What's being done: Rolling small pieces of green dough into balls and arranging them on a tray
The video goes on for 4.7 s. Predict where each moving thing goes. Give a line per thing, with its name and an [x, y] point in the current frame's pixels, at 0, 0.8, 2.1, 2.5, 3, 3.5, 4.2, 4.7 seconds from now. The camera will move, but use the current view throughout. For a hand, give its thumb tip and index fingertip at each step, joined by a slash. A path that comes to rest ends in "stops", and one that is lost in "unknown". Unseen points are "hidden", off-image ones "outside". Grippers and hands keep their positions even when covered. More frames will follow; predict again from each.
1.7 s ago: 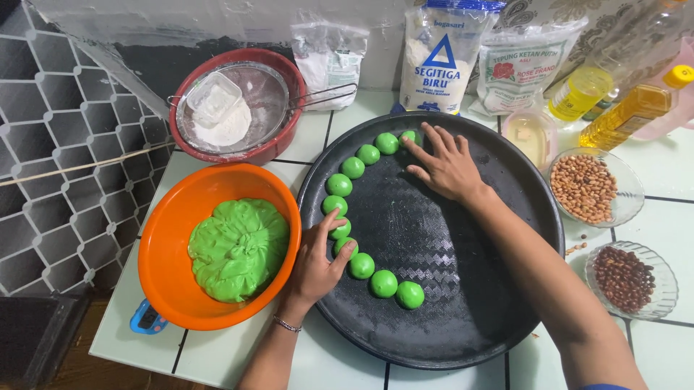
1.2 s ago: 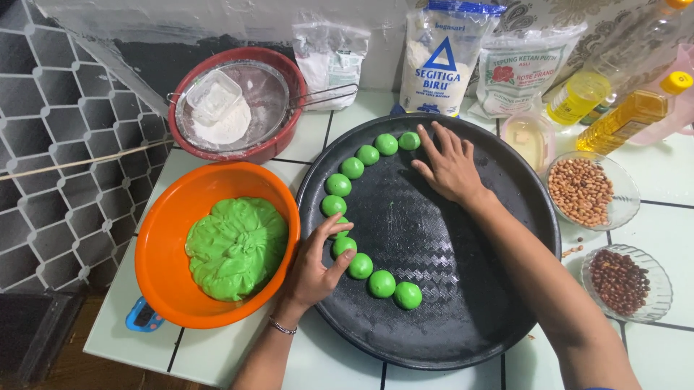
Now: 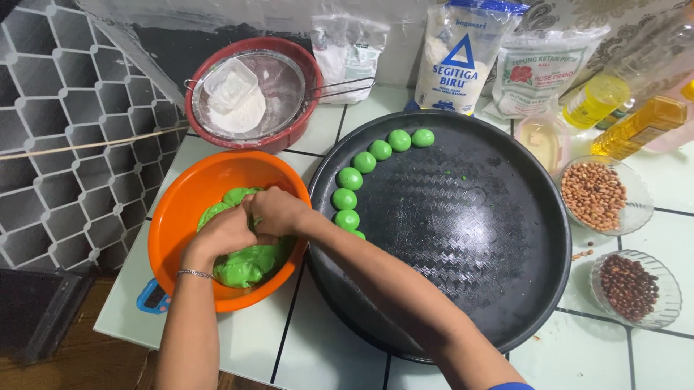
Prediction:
small piece of green dough: hidden [240, 195] [236, 190] [230, 165] [277, 174] [348, 203] [452, 222] [464, 206]
left hand: [263, 244]/[259, 213] [245, 210]/[244, 205] [240, 198]/[238, 190] [226, 187]/[224, 166] [267, 192]/[250, 151] [318, 176]/[340, 162] [460, 233]/[462, 212] [459, 207]/[468, 172]
right hand: [259, 226]/[257, 220] [261, 187]/[250, 162] [244, 192]/[248, 197] [222, 210]/[231, 156] [267, 177]/[258, 158] [328, 186]/[318, 163] [453, 225]/[453, 144] [452, 226]/[455, 161]

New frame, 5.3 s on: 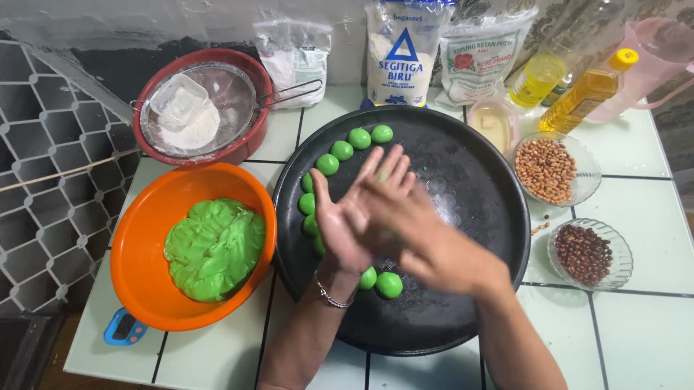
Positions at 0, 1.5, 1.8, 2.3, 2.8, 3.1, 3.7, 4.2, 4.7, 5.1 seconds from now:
small piece of green dough: hidden [343, 218] [359, 223] [372, 231] [355, 209] [329, 209] [317, 199] [331, 202] [331, 204] [339, 213]
left hand: [319, 171]/[389, 150] [376, 206]/[381, 206] [359, 192]/[363, 209] [373, 220]/[388, 196] [362, 187]/[371, 174] [332, 188]/[339, 148] [310, 180]/[360, 144] [326, 182]/[368, 148] [323, 184]/[373, 148] [335, 191]/[383, 151]
right hand: [387, 248]/[360, 198] [439, 316]/[421, 259] [425, 269]/[431, 232] [387, 244]/[399, 200] [435, 188]/[437, 150] [510, 130]/[498, 117] [508, 132]/[508, 128] [478, 141]/[474, 143] [389, 246]/[351, 222] [450, 191]/[436, 170]

